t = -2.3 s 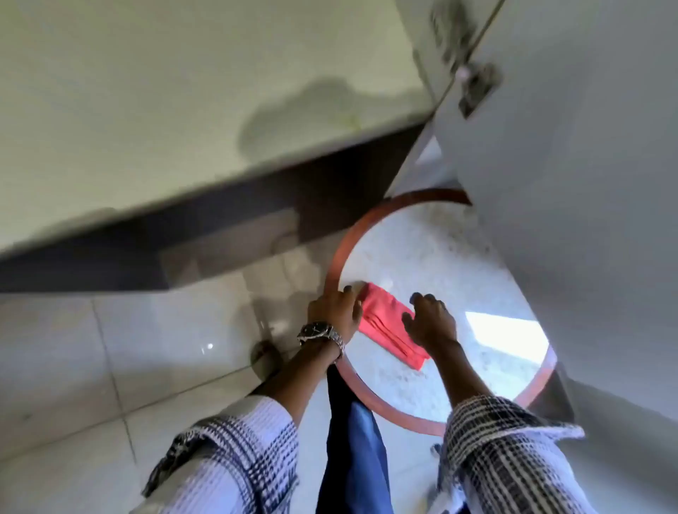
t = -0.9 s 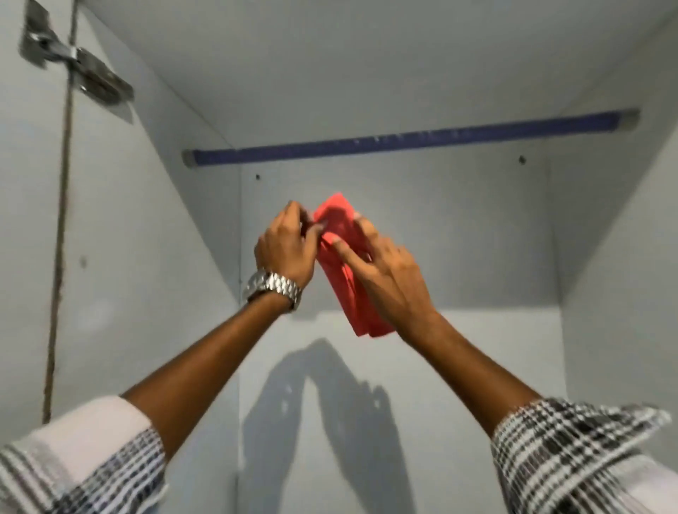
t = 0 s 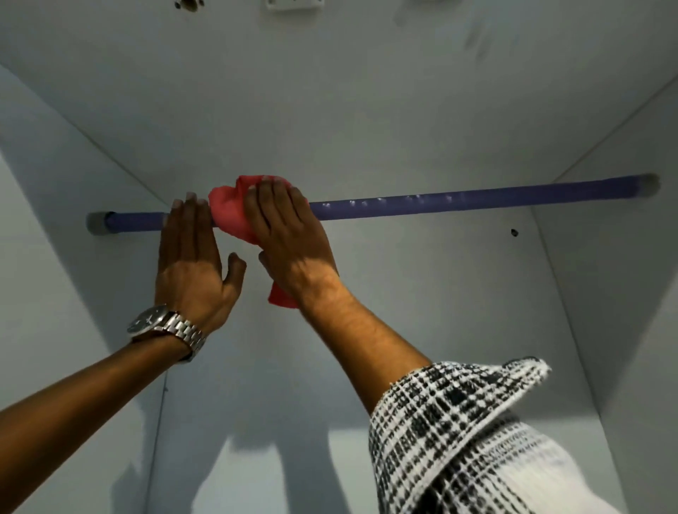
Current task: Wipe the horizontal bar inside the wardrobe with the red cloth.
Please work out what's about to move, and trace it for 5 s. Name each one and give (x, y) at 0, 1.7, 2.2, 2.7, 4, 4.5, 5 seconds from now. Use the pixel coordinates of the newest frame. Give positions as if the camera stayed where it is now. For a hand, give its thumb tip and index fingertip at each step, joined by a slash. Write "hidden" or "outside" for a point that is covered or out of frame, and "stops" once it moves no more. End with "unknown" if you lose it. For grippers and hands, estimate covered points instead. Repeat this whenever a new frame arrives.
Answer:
red cloth: (252, 223) (594, 241) (411, 254) (241, 266) (393, 222) (573, 227) (590, 231)
left hand: (236, 252)/(196, 202) (445, 242)/(433, 183) (260, 257)/(242, 198) (170, 258)/(148, 208) (356, 259)/(313, 200) (502, 245)/(472, 186) (466, 246)/(463, 183)
right hand: (273, 240)/(260, 189) (548, 242)/(555, 188) unknown

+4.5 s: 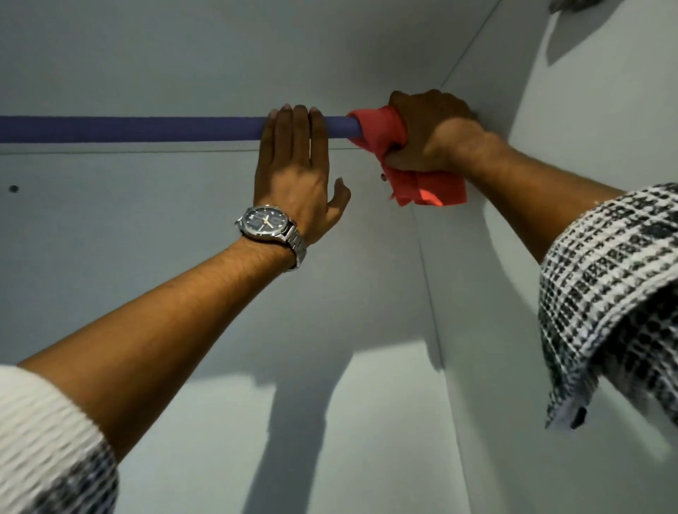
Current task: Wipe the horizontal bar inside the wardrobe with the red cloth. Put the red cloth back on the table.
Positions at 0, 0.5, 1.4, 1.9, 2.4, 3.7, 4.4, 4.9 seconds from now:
red cloth: (400, 159) (416, 163) outside (9, 179) (255, 178) hidden hidden hidden
left hand: (339, 177)/(307, 109) (304, 179)/(295, 105) outside outside (191, 178)/(163, 119) unknown
right hand: (380, 164)/(390, 118) (397, 164)/(417, 118) (34, 187)/outside outside (263, 144)/(264, 113) unknown

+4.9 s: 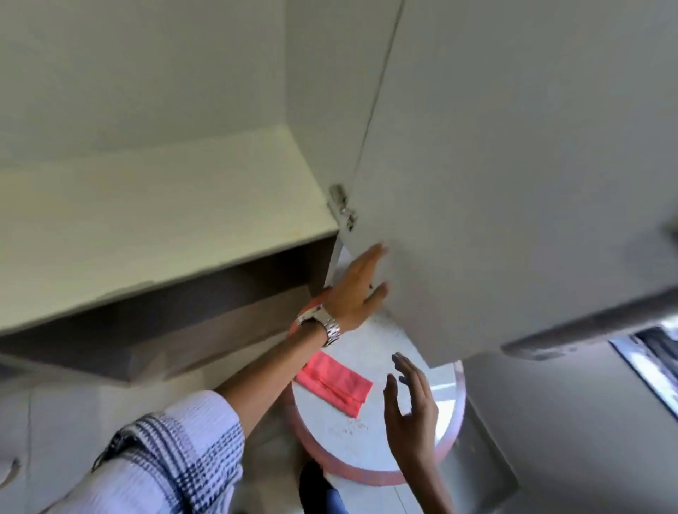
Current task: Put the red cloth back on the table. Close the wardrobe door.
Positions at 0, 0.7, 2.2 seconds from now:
wardrobe door with white inner face: (519, 180) outside outside
right hand: (394, 375)/(397, 355) (536, 301)/(672, 285) unknown

